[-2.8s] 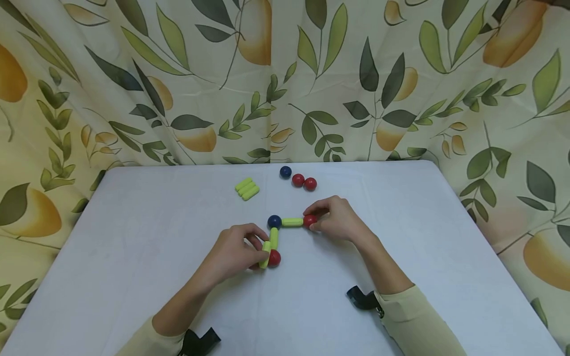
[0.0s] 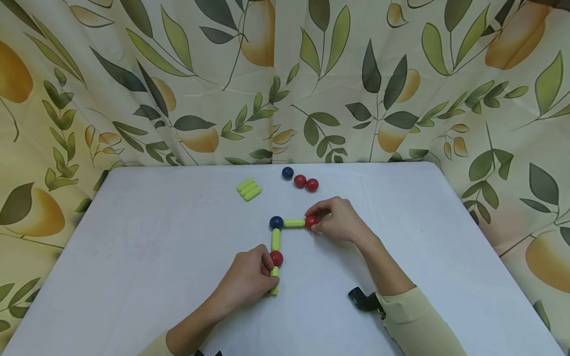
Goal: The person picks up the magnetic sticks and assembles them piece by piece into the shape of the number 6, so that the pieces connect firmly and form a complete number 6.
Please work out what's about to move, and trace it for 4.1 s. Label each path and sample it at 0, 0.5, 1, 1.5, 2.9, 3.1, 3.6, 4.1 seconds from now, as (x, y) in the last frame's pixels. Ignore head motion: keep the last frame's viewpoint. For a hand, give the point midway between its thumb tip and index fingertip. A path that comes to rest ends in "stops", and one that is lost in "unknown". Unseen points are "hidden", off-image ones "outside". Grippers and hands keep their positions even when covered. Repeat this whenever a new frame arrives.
left hand: (283, 275) (283, 274) (283, 272) (284, 272) (290, 220) stops

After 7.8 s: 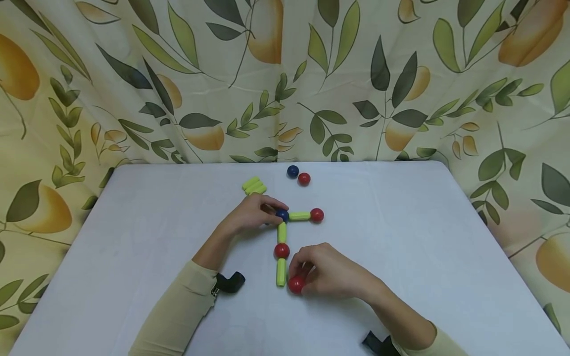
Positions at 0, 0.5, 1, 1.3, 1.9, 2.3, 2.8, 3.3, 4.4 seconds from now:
red magnetic ball: (297, 284) (290, 297) (284, 298) (283, 296) (280, 293) stops
right hand: (306, 284) (297, 298) (292, 298) (291, 296) (289, 292) (288, 291) (288, 289) (296, 277) (323, 211)

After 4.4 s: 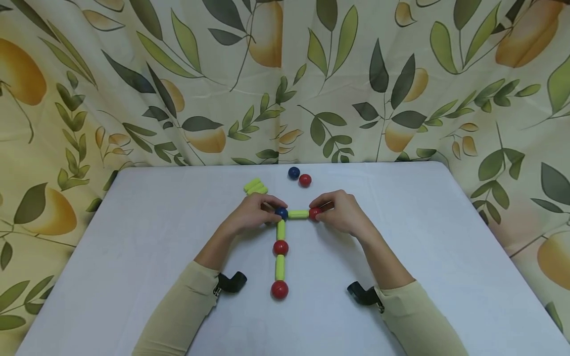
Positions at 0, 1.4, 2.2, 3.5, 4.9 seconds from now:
lime green magnetic stick: (259, 190) hidden (260, 193) (264, 197) (284, 216)
left hand: (294, 213) (279, 199) (272, 194) (273, 197) (297, 216)

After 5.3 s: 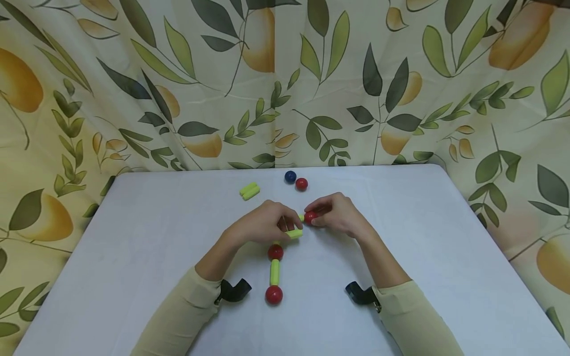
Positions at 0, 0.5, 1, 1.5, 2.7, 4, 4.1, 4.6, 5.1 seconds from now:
lime green magnetic stick: (293, 233) (300, 247) (298, 252) stops
left hand: (306, 235) (312, 247) (310, 251) (310, 252) (310, 252) (303, 232) (301, 227) (285, 205) (269, 193)

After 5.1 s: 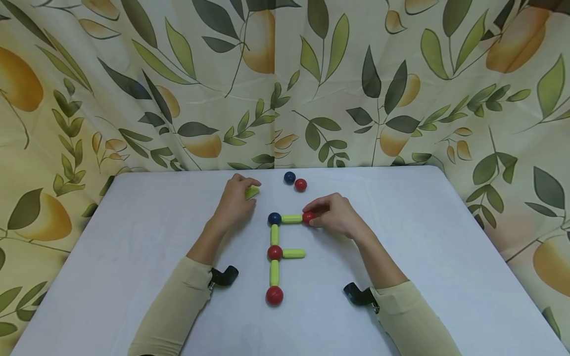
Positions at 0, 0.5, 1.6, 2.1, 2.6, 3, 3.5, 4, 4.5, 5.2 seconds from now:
lime green magnetic stick: (252, 194) (252, 194) (255, 198) (259, 204) (266, 207) (277, 218) (291, 236) (299, 258) (300, 279) (295, 291)
left hand: (268, 193) (266, 194) (267, 198) (274, 204) (282, 208) (293, 220) (306, 238) (314, 259) (313, 279) (311, 291)

